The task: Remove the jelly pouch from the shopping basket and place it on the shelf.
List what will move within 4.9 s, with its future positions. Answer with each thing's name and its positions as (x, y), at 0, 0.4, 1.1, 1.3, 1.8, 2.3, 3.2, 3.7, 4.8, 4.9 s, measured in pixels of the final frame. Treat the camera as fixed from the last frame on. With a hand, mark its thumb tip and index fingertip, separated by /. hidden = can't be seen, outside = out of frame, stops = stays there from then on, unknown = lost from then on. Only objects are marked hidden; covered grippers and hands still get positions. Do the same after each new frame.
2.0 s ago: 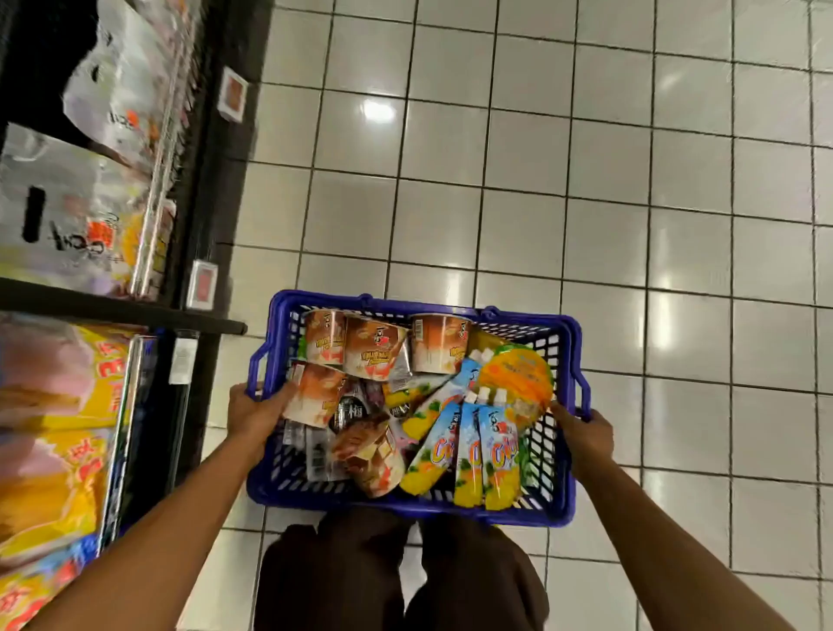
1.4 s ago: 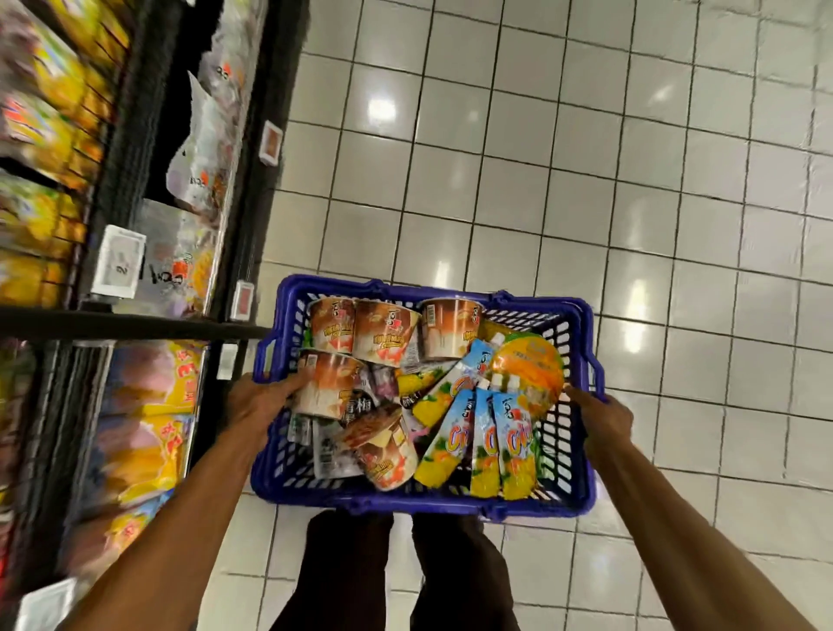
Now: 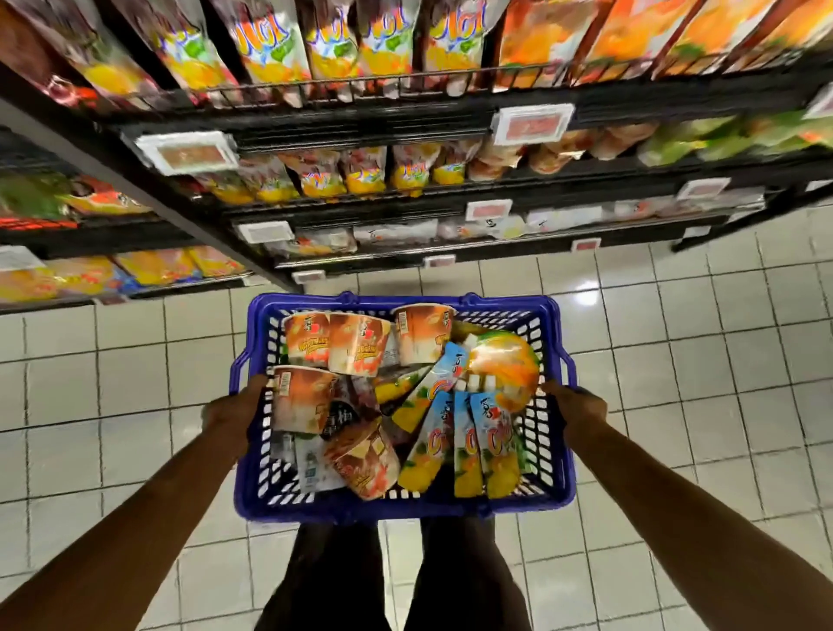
blue shopping basket: (406, 407) (412, 374) (400, 361) stops
blue and yellow jelly pouch: (496, 442) (496, 442) (496, 442) (496, 442) (496, 442) (442, 359) hidden hidden hidden hidden
blue and yellow jelly pouch: (431, 389) (431, 389) (431, 389) (431, 389) (431, 389) (416, 330) hidden hidden hidden hidden
left hand: (272, 373)/(252, 403) (312, 366)/(302, 385) (322, 353)/(314, 369) (315, 358)/(313, 371) (353, 353)/(322, 345) (418, 350)/(403, 346) (274, 219)/(273, 211) unknown
right hand: (537, 385)/(548, 392) (505, 344)/(515, 348) (474, 339)/(487, 341) (476, 341)/(484, 345) (453, 355)/(457, 350) (445, 368)/(448, 368) (457, 209)/(455, 182) unknown

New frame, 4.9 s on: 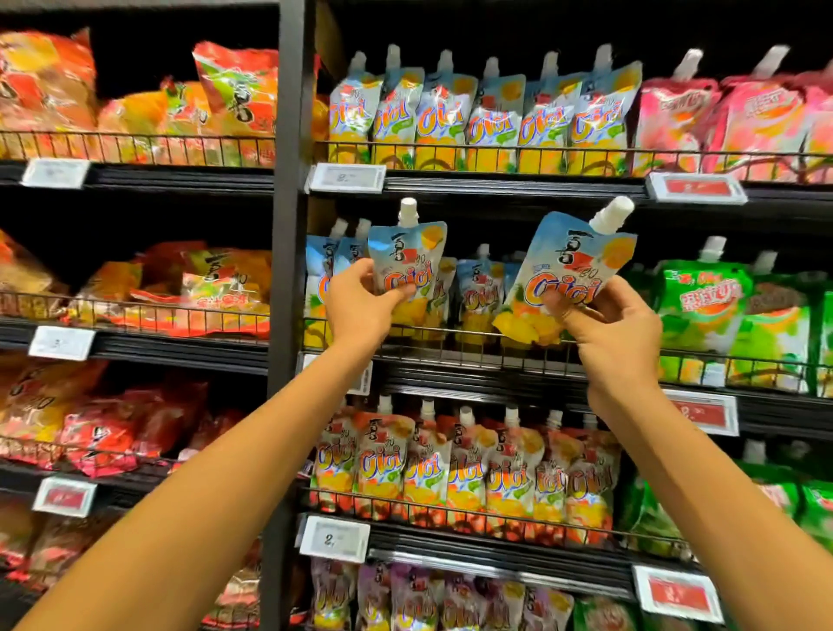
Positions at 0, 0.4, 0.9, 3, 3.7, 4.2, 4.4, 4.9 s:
blue and yellow jelly pouch: (562, 280) (515, 267) (448, 281) hidden hidden hidden hidden (393, 267)
blue and yellow jelly pouch: (406, 275) (396, 292) (384, 294) hidden hidden hidden hidden (371, 284)
left hand: (413, 287)/(397, 283) (388, 298)/(373, 286) (372, 288)/(355, 281) outside outside outside outside outside
right hand: (546, 293)/(565, 270) (500, 274)/(524, 253) (443, 285)/(457, 274) outside outside outside outside outside

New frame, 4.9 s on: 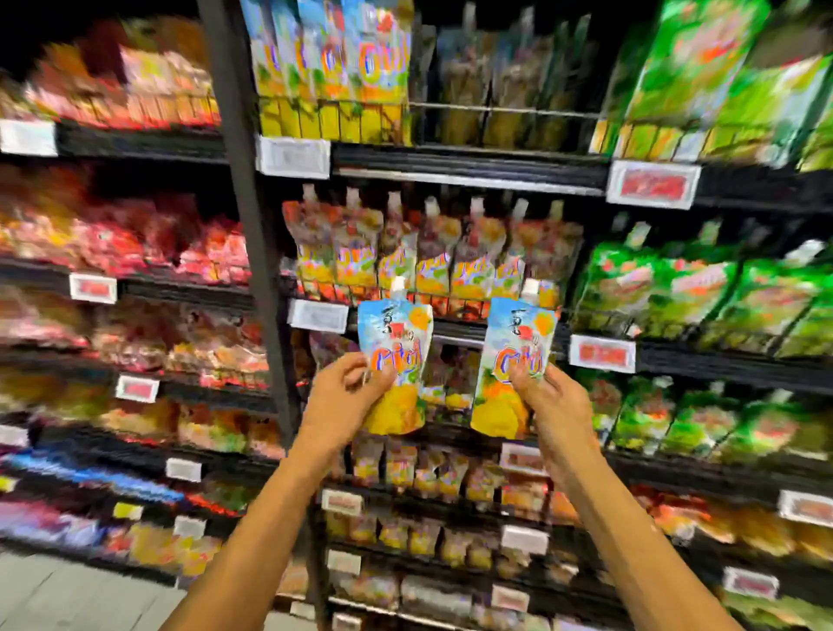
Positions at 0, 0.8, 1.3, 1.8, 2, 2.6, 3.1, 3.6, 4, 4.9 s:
blue and yellow jelly pouch: (394, 366) (373, 3) outside (445, 10) (447, 33) (423, 47) (415, 48) (416, 49) (413, 36) (413, 36)
blue and yellow jelly pouch: (512, 367) (527, 24) outside outside outside outside (475, 60) (472, 56) (465, 15) (465, 15)
left hand: (392, 368)/(387, 375) (384, 12)/(369, 3) (435, 2)/(414, 3) (446, 28)/(426, 27) (443, 46)/(424, 36) (429, 34)/(388, 62) (425, 39)/(384, 77) (418, 45)/(387, 77) (397, 56)/(394, 82) outside
right hand: (506, 369)/(501, 365) (525, 52)/(554, 24) outside outside (542, 4)/outside (514, 10)/outside (500, 52)/(506, 62) (496, 63)/(508, 83) (512, 63)/(509, 54) outside

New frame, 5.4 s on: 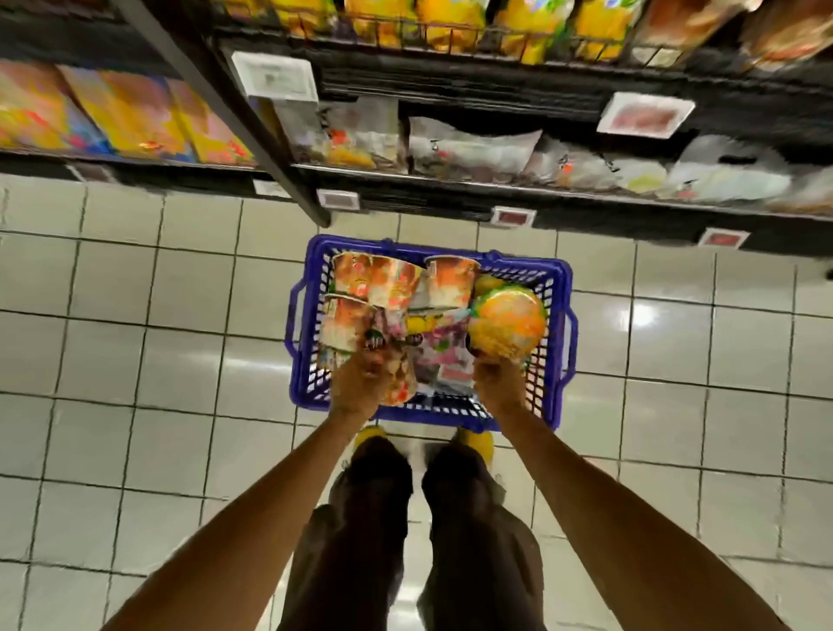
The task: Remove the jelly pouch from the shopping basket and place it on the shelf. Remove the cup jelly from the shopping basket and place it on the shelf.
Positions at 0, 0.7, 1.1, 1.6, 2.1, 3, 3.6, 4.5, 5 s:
blue and yellow jelly pouch: (432, 321) (435, 318) (449, 339) (478, 348) hidden hidden hidden hidden hidden
left hand: (399, 360)/(392, 371) (420, 338)/(418, 313) (452, 356)/(438, 349) (439, 351)/(444, 355) unknown
right hand: (477, 368)/(471, 364) (450, 336)/(442, 327) (458, 343)/(455, 349) (463, 363)/(470, 353) unknown

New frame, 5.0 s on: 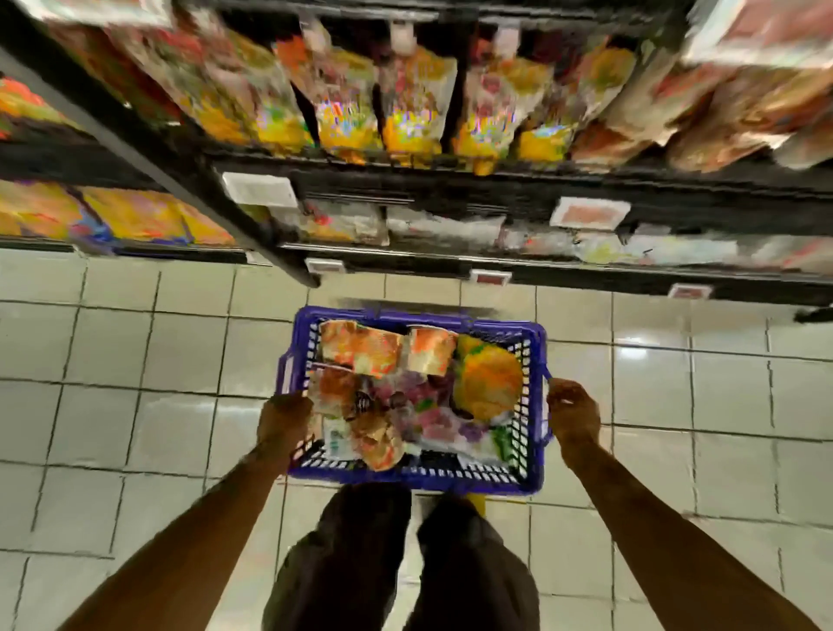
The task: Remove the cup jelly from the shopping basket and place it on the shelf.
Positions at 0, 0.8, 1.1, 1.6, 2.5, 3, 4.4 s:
blue shopping basket: (416, 401) (431, 418) (513, 516) outside outside outside outside
left hand: (312, 397)/(309, 410) (320, 373)/(299, 397) (370, 397)/(323, 417) outside outside outside outside
right hand: (547, 401)/(545, 394) (557, 421)/(571, 431) (711, 576)/(717, 605) outside unknown

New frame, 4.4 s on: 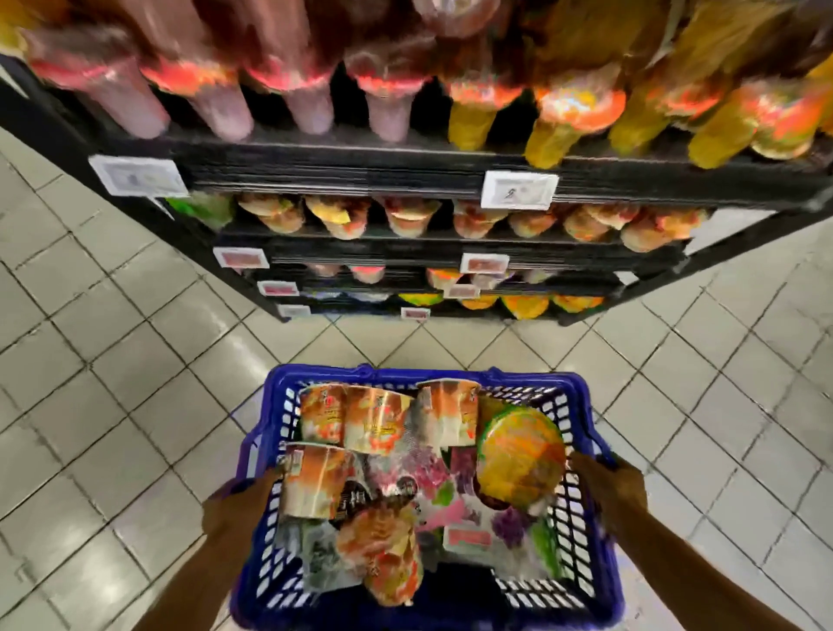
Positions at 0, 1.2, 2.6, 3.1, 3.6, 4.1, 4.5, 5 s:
blue shopping basket: (427, 501) (419, 409) (419, 409) hidden hidden hidden hidden hidden
orange jelly cup: (316, 480) (356, 396) (147, 126) hidden hidden hidden hidden hidden
orange jelly cup: (448, 411) (448, 411) (524, 146) hidden hidden hidden hidden hidden
left hand: (277, 463)/(263, 497) (367, 384)/(342, 381) (57, 118)/(150, 79) unknown
right hand: (564, 451)/(577, 470) (451, 358)/(453, 358) (534, 200)/(478, 162) unknown

